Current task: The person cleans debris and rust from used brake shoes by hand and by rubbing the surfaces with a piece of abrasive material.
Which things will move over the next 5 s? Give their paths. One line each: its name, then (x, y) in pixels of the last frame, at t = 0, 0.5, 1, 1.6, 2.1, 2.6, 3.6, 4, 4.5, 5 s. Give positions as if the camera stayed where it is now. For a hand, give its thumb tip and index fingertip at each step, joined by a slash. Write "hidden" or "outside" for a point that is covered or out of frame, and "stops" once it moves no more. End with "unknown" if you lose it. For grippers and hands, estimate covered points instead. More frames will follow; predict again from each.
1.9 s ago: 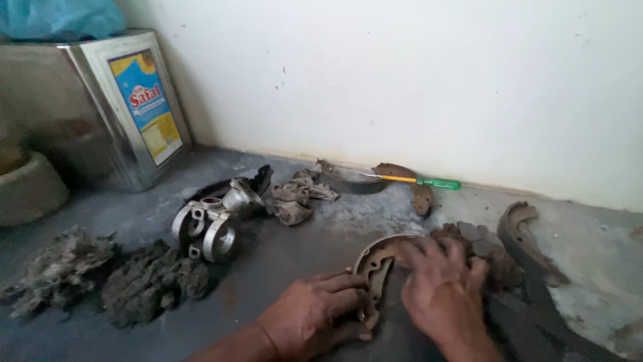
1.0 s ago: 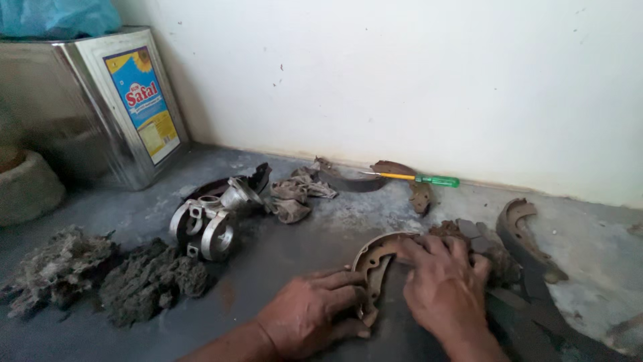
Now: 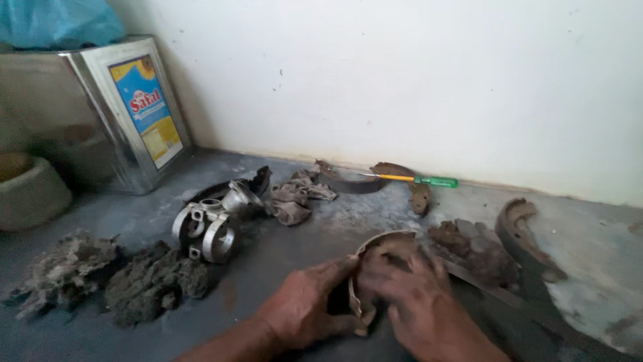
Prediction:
reddish folded sandpaper piece: hidden hidden (435, 305) (441, 322) (441, 322) (441, 322) (441, 322) hidden hidden hidden
dirty brown rag: (476, 256) (476, 256) (476, 256) (476, 256) (508, 258) (434, 253) (423, 256) (382, 237) (379, 269) (373, 256)
left hand: (359, 330)/(356, 255) (363, 330)/(357, 258) (363, 334)/(356, 262) (359, 304)/(340, 245) (350, 295)/(334, 241) (365, 341)/(345, 243) (368, 326)/(360, 244) (370, 322)/(354, 243) (369, 326)/(356, 247) (367, 319)/(359, 244)
right hand: (398, 310)/(363, 291) (390, 318)/(366, 303) (442, 314)/(437, 302) (497, 259)/(507, 252) (534, 223)/(515, 216) (443, 253)/(454, 232) (443, 253)/(437, 239) (391, 253)/(392, 235) (399, 298)/(383, 292) (376, 284)/(362, 263)

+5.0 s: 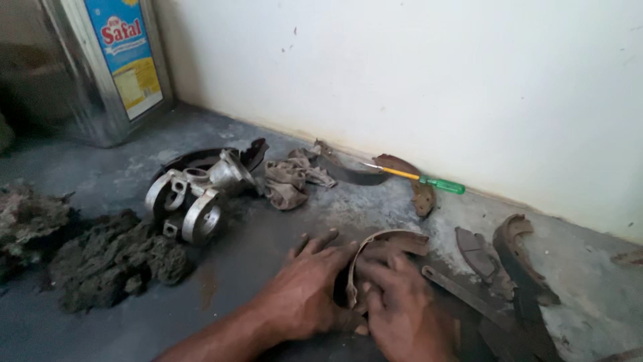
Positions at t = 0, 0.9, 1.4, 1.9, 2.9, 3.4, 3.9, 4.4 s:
dirty brown rag: (380, 263) (395, 284) (406, 309) (403, 285) (388, 278) (419, 270) (392, 244) (384, 243)
left hand: (362, 329)/(357, 244) (357, 343)/(355, 238) (353, 339)/(361, 244) (356, 332)/(358, 241) (356, 330)/(358, 248) (354, 323)/(356, 255) (357, 314)/(358, 256) (357, 272)/(355, 255)
right hand: (372, 289)/(359, 265) (401, 295)/(392, 266) (414, 330)/(399, 317) (409, 308)/(402, 285) (399, 288)/(377, 264) (433, 272)/(426, 251) (404, 281)/(383, 252) (375, 271)/(370, 233)

